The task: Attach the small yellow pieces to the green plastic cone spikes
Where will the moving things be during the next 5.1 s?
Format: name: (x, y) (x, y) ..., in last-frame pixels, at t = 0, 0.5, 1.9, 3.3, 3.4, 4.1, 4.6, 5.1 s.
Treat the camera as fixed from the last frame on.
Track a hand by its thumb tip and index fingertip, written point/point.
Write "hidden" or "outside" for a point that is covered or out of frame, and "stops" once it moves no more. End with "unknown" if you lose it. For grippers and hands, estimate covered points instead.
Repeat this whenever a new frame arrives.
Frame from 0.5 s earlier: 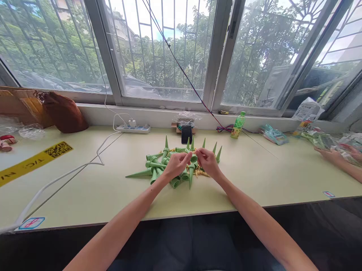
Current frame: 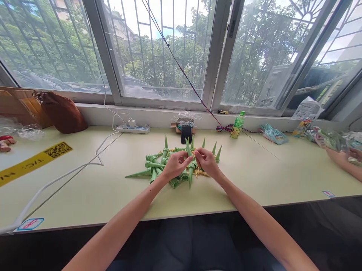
left hand: (194, 158)/(190, 161) (195, 161)/(192, 161) (192, 161)/(197, 156) (191, 155)/(194, 155) (191, 156)/(194, 155) (192, 156)/(189, 164) (193, 158)/(187, 165) (193, 156)/(185, 164)
right hand: (195, 152)/(195, 157) (195, 153)/(197, 159) (195, 152)/(198, 158) (195, 152)/(199, 161) (195, 152)/(198, 161) (193, 156)/(196, 163) (193, 158)/(200, 163) (194, 158)/(199, 164)

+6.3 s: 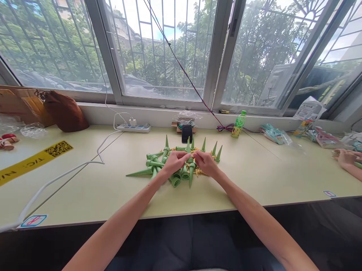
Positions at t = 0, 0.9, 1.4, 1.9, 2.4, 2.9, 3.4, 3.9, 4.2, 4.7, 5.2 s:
green plastic cone spike: (188, 149) (193, 150) (195, 156) (195, 155) (193, 150) (190, 150) (189, 151) (189, 150) (189, 150) (193, 151) (196, 155)
left hand: (193, 154)/(186, 163) (193, 158)/(192, 160) (191, 160)/(197, 154) (192, 159)/(198, 154) (194, 157)/(189, 163) (195, 157)/(190, 165) (193, 158)/(188, 162) (195, 156)/(188, 163) (195, 156)/(189, 164) (194, 157)/(189, 163) (193, 160)/(198, 154)

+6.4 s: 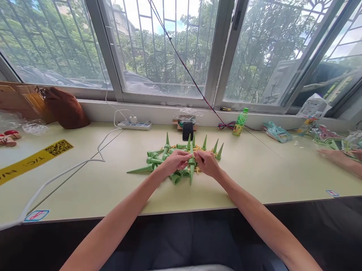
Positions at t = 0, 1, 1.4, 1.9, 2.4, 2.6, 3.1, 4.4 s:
left hand: (195, 156)/(189, 162) (195, 153)/(193, 154) (195, 151)/(195, 156) stops

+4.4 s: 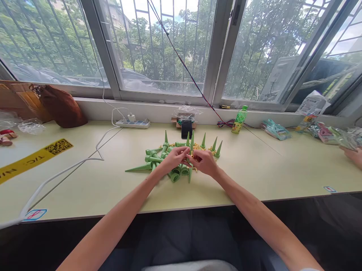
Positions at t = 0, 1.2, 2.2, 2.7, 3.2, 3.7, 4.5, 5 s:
green plastic cone spike: (192, 146) (189, 143) (189, 146) (188, 145) (184, 144) (184, 145) (192, 151) (190, 152)
left hand: (193, 151)/(194, 157) (193, 149)/(190, 150) (193, 149)/(190, 155) (193, 149)/(188, 154) (188, 147)/(184, 150) (187, 148)/(184, 151) (189, 151)/(187, 151) (189, 151)/(189, 152)
right hand: (189, 156)/(198, 162) (195, 147)/(200, 157) (188, 155)/(197, 160) (189, 154)/(198, 160) (204, 141)/(201, 150) (198, 145)/(199, 152) (200, 150)/(199, 152) (201, 153)/(199, 155)

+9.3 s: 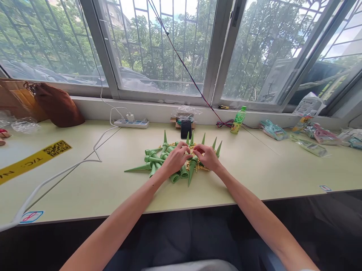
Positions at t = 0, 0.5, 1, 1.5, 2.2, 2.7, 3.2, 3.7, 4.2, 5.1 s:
left hand: (191, 154)/(190, 154) (193, 153)/(189, 143) (192, 153)/(191, 141) (191, 153)/(189, 140) (190, 153)/(190, 148) stops

